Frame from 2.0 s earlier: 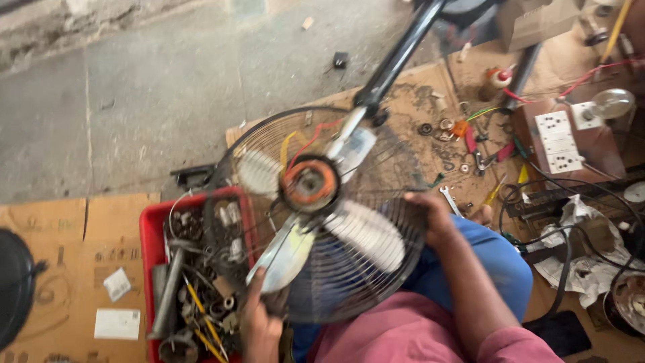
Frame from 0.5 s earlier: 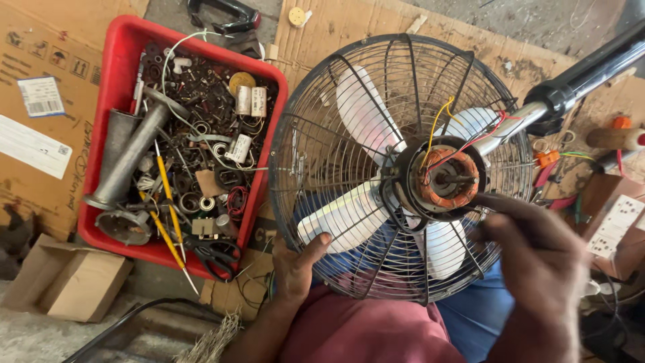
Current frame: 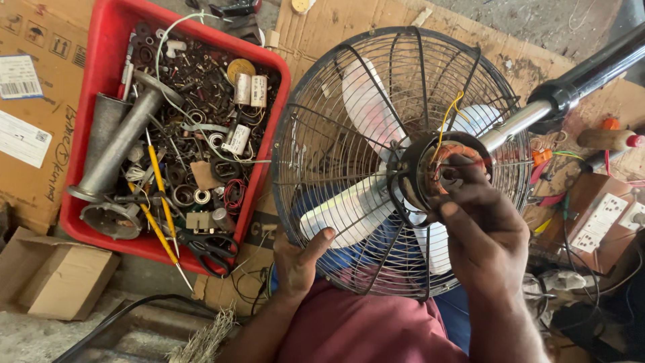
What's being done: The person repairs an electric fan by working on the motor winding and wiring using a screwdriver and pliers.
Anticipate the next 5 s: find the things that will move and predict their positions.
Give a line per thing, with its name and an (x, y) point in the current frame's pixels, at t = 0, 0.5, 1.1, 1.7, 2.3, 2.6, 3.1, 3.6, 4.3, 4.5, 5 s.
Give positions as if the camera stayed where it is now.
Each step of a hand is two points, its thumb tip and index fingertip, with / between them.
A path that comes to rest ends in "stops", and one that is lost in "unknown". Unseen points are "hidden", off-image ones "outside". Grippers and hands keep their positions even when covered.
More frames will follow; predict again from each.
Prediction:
pedestal fan with black wire cage: (421, 169) (423, 173) (422, 171) (422, 170) (413, 167) (430, 173) (447, 179) (442, 174) (419, 164) (416, 160) (404, 162)
red lead wire: (505, 192) (512, 245) (446, 258) (429, 256) (408, 255) (427, 265) (438, 276) (428, 262) (439, 197) (424, 198) (389, 248)
left hand: (329, 233)/(316, 212) (328, 238)/(316, 216) (328, 235)/(316, 214) (319, 238)/(324, 223) (365, 234)/(363, 222) (436, 221)/(415, 203) (434, 212)/(428, 192) (415, 205)/(421, 193) (429, 200)/(422, 175) (418, 176)/(414, 171) (414, 174)/(418, 169)
right hand: (451, 209)/(458, 194) (494, 260)/(498, 258) (462, 291)/(462, 288) (438, 312)/(437, 308) (416, 314)/(416, 312) (428, 329)/(427, 330) (435, 340)/(436, 345) (432, 327)/(431, 319) (453, 308)/(448, 280) (461, 303)/(459, 272) (471, 293)/(472, 266)

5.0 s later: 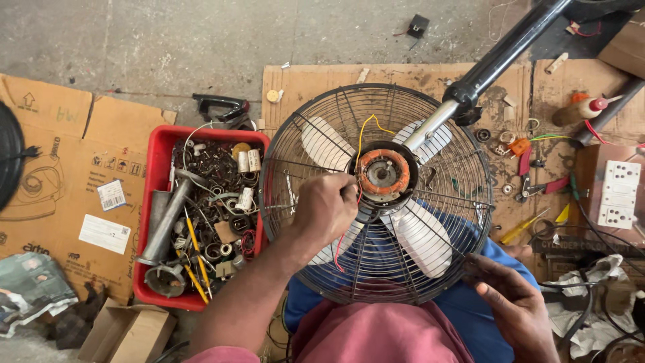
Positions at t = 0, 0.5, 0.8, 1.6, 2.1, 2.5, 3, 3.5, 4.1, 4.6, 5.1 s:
red lead wire: (340, 242) (348, 234) (348, 234) (348, 234) (348, 234) (348, 234) (348, 234) (348, 234) (336, 231) (325, 228) (322, 244)
left hand: (353, 183)/(357, 178) (355, 172)/(356, 177) (337, 184)/(341, 181) (361, 188)/(360, 190) (342, 192)/(341, 184) (350, 184)/(349, 173) (334, 168)/(329, 177) (337, 182)/(343, 178) (343, 184)/(342, 182) (357, 163)/(352, 169) (363, 188)/(357, 196)
right hand: (482, 289)/(478, 262) (483, 287)/(479, 264) (486, 285)/(481, 262) (488, 281)/(483, 260) (491, 280)/(486, 258) stops

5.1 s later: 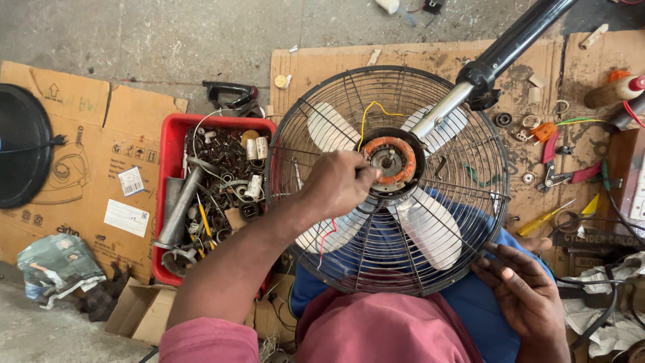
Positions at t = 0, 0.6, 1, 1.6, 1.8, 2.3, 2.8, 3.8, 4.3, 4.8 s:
pedestal fan with black wire cage: (388, 169) (389, 169) (389, 169) (390, 171) (391, 171) (391, 170) (393, 168) (392, 166) (396, 165) (410, 143)
red lead wire: (329, 230) (325, 214) (324, 211) (297, 214) (322, 161) (328, 196) hidden hidden hidden hidden
yellow lead wire: (372, 103) (372, 103) (372, 103) (372, 103) (372, 103) (372, 103) (368, 101) (312, 133) (313, 137) (317, 110)
left hand: (372, 174)/(366, 182) (354, 149)/(349, 154) (352, 148)/(351, 149) (317, 180)/(322, 184) (319, 152)/(324, 153) (355, 142)/(353, 145) (376, 136)/(364, 129) (350, 133)/(344, 149) (355, 144)/(358, 139) (358, 130)/(361, 128)
right hand: (510, 273)/(504, 249) (511, 272)/(506, 249) (512, 272)/(504, 248) (512, 273)/(506, 249) (512, 273)/(506, 250) (512, 271)/(505, 248) (515, 270)/(509, 247) (514, 269)/(509, 246) (519, 273)/(513, 250) (535, 263)/(528, 247)

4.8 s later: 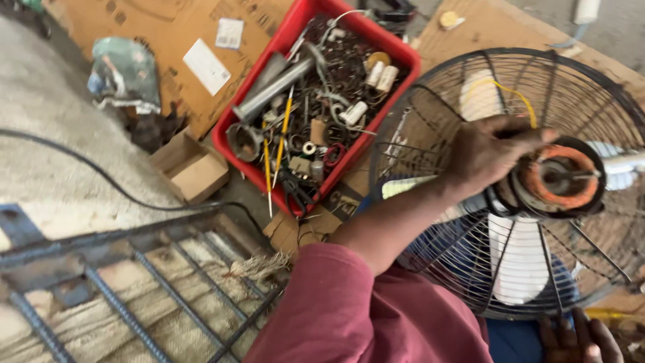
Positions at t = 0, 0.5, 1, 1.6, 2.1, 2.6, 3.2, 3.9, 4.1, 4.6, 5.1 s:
pedestal fan with black wire cage: (534, 182) (545, 182) (549, 180) (535, 187) (534, 187) (533, 188) (531, 188) (526, 190) (526, 189) (528, 188) (555, 194)
yellow lead wire: (516, 94) (529, 97) (533, 86) (527, 106) (503, 137) (517, 110) (486, 94) (442, 27) (449, 27) (465, 27) (481, 28)
left hand: (547, 142)/(534, 140) (544, 149)/(543, 138) (551, 139)/(539, 147) (540, 149)/(543, 140) (539, 146)/(530, 140) (533, 141)/(542, 134) (521, 113)/(489, 117) (434, 44)/(429, 11) (439, 76)/(429, 52) (485, 163)/(484, 151) (529, 179)/(526, 169)
right hand: (586, 362)/(590, 345) (543, 318)/(540, 318) (614, 353)/(614, 328) (607, 355)/(610, 329) (608, 355)/(612, 329) (608, 356)/(613, 330) (604, 357)/(609, 330) (603, 360)/(609, 331) (602, 360)/(607, 332) (585, 322)/(588, 306) (556, 231)/(574, 221)

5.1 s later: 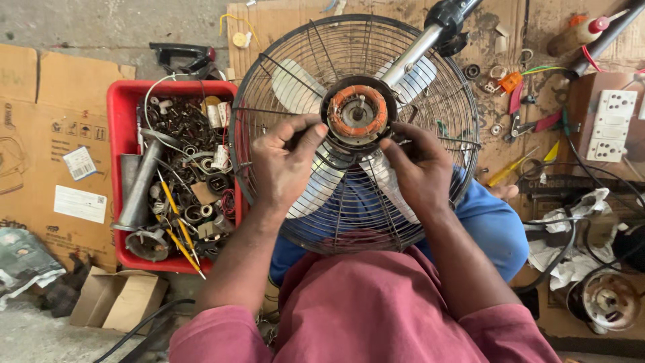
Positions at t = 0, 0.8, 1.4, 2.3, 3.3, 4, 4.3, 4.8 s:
pedestal fan with black wire cage: (357, 123) (355, 126) (349, 120) (334, 117) (341, 111) (354, 119) stops
left hand: (323, 129)/(319, 121) (307, 125)/(306, 115) (303, 111)/(304, 101) (287, 121)/(288, 107) (290, 116)/(292, 105) (292, 123)/(297, 111) stops
right hand: (384, 146)/(392, 129) (385, 137)/(389, 126) (386, 133)/(388, 122) (393, 141)/(396, 124) (480, 186)/(487, 190) (479, 192)/(486, 194) stops

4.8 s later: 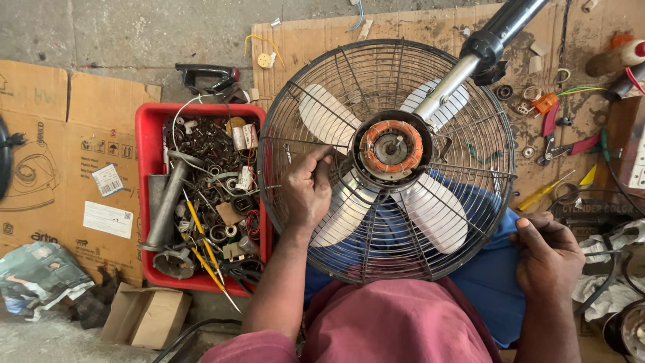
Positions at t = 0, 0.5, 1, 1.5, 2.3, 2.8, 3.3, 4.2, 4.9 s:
pedestal fan with black wire cage: (389, 154) (387, 154) (387, 156) (381, 149) (377, 151) (365, 146) (372, 144) (436, 188) (432, 198)
yellow-handled screwdriver: (542, 194) (542, 194) (542, 194) (542, 194) (534, 178) (579, 182) (506, 176) (579, 231) (538, 298)
left hand: (322, 158)/(328, 147) (321, 159)/(325, 147) (320, 163)/(326, 149) (324, 156)/(328, 144) (311, 149)/(307, 138) (245, 173)/(244, 183) (278, 189)/(263, 171) (332, 303)/(287, 238) (326, 277)/(315, 248)
right hand: (526, 224)/(534, 224) (523, 225)/(529, 226) (522, 224)/(529, 225) (631, 265)/(643, 273) (518, 186)/(534, 187) (551, 181)/(555, 179) (493, 168)/(488, 167) (583, 240)/(578, 211) (525, 304)/(533, 279)

